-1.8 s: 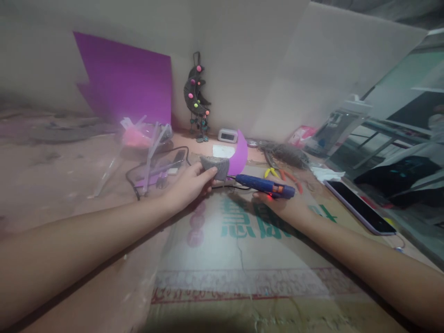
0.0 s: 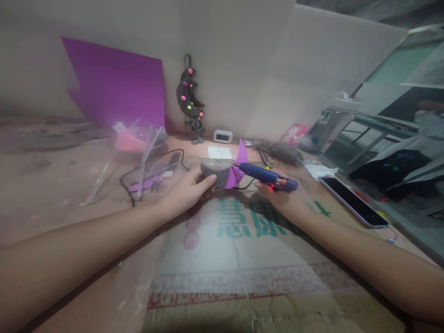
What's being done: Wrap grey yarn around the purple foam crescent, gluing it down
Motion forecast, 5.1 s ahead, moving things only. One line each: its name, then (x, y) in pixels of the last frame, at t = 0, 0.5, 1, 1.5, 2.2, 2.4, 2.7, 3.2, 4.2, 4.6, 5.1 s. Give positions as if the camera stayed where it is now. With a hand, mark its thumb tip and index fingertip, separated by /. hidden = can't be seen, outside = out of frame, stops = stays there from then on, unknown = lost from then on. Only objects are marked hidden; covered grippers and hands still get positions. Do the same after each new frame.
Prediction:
purple foam crescent partly wrapped in yarn: (232, 173) (228, 163) (226, 161) (226, 162) (227, 162) (227, 162) (228, 165) (230, 168) stops
blue hot glue gun: (268, 177) (264, 185) (259, 187) (259, 188) (259, 188) (260, 186) (261, 183) (262, 181) stops
left hand: (217, 177)/(211, 187) (211, 170)/(207, 180) (210, 167)/(206, 179) (210, 168)/(205, 179) (210, 169)/(205, 179) (211, 170)/(206, 179) (213, 171)/(206, 179) (214, 174)/(208, 183) stops
right hand: (258, 183)/(264, 186) (254, 191)/(256, 191) (251, 195)/(255, 192) (251, 194)/(258, 195) (250, 194)/(258, 195) (251, 192)/(259, 193) (252, 189)/(259, 192) (254, 188)/(256, 186) (255, 185)/(262, 188) stops

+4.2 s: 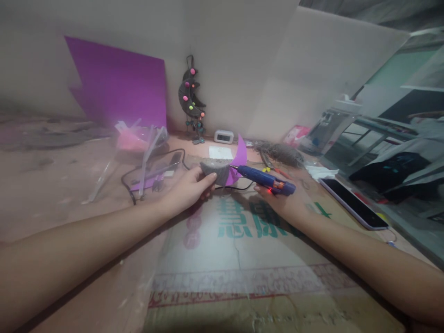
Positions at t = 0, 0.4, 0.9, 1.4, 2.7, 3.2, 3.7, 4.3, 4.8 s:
purple foam crescent partly wrapped in yarn: (232, 170) (232, 171) (231, 169) (230, 167) (235, 175) (233, 172) (224, 162) (225, 169) (228, 185)
blue hot glue gun: (266, 179) (267, 179) (266, 180) (263, 183) (297, 150) (261, 146) (237, 143) stops
grey yarn strand: (234, 235) (234, 235) (234, 235) (234, 235) (234, 235) (234, 235) (234, 235) (216, 202) (237, 176)
left hand: (217, 176)/(211, 183) (217, 176)/(211, 184) (217, 175)/(210, 183) (215, 172)/(207, 180) (220, 177)/(213, 185) (218, 177)/(214, 181) (214, 170)/(211, 178) (214, 175)/(215, 169) (220, 182)/(221, 179)
right hand: (256, 185)/(263, 188) (257, 185)/(263, 188) (255, 186)/(262, 189) (253, 190)/(258, 190) (291, 156)/(278, 162) unknown

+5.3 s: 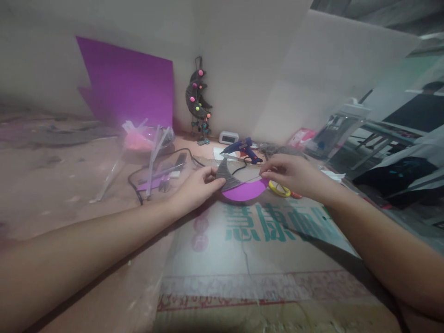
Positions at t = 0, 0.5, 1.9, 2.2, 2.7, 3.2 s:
purple foam crescent partly wrapped in yarn: (238, 190) (240, 194) (243, 179) (242, 179) (246, 185) (247, 185)
grey yarn strand: (252, 180) (254, 183) (244, 174) stops
left hand: (227, 181)/(226, 179) (228, 182)/(227, 181) (227, 181)/(225, 160) (227, 185)/(229, 172) (232, 193)/(232, 182) (233, 195)/(235, 185)
right hand: (264, 175)/(263, 178) (261, 176)/(264, 180) (251, 174)/(253, 191) (249, 175)/(252, 191) (245, 182)/(248, 191) (244, 184)/(248, 189)

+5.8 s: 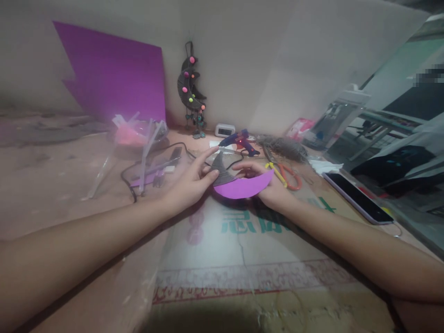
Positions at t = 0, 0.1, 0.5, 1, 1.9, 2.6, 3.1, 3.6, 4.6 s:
purple foam crescent partly wrapped in yarn: (236, 187) (236, 187) (231, 197) (228, 197) (230, 200) (229, 193) (228, 192) (228, 194) (225, 192)
grey yarn strand: (236, 177) (235, 178) (231, 186) (230, 187) (229, 192) (232, 188) stops
right hand: (238, 183)/(234, 171) (238, 179)/(235, 178) (234, 184)/(233, 185) (232, 189)/(231, 190) (231, 193)/(233, 194) (234, 189)/(239, 196) (233, 187)/(239, 193) (232, 190)/(235, 194) (233, 190)/(235, 192)

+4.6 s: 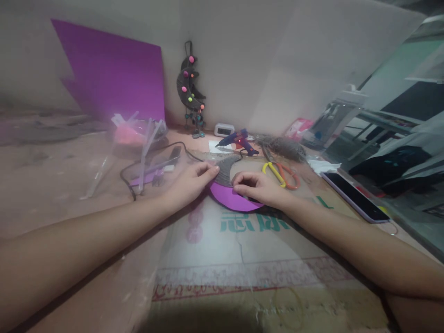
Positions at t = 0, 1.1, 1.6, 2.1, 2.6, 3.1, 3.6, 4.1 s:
purple foam crescent partly wrapped in yarn: (224, 191) (229, 190) (229, 189) (227, 187) (227, 186) (228, 187) (223, 180) (230, 178)
grey yarn strand: (231, 186) (232, 184) (233, 184) (233, 182) (232, 182) (235, 182) (235, 181) (251, 166)
left hand: (220, 168)/(215, 180) (225, 173)/(215, 186) (224, 174)/(217, 187) (211, 161)/(214, 174) (215, 161)/(216, 177) (221, 170)/(213, 183) (215, 163)/(211, 175) (217, 165)/(211, 178)
right hand: (232, 189)/(234, 191) (233, 185)/(237, 190) (234, 185)/(239, 188) (234, 183)/(238, 187) (233, 183)/(237, 187) (236, 178)/(241, 188) (237, 182)/(240, 186) (261, 156)/(259, 161)

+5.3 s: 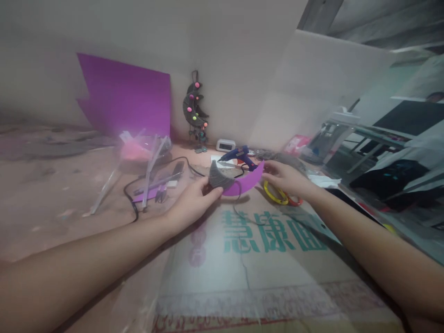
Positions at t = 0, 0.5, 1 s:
blue hot glue gun: (239, 154) (238, 155) (250, 152)
right hand: (261, 175)/(257, 167) (236, 165)/(238, 159) (244, 162)/(244, 158)

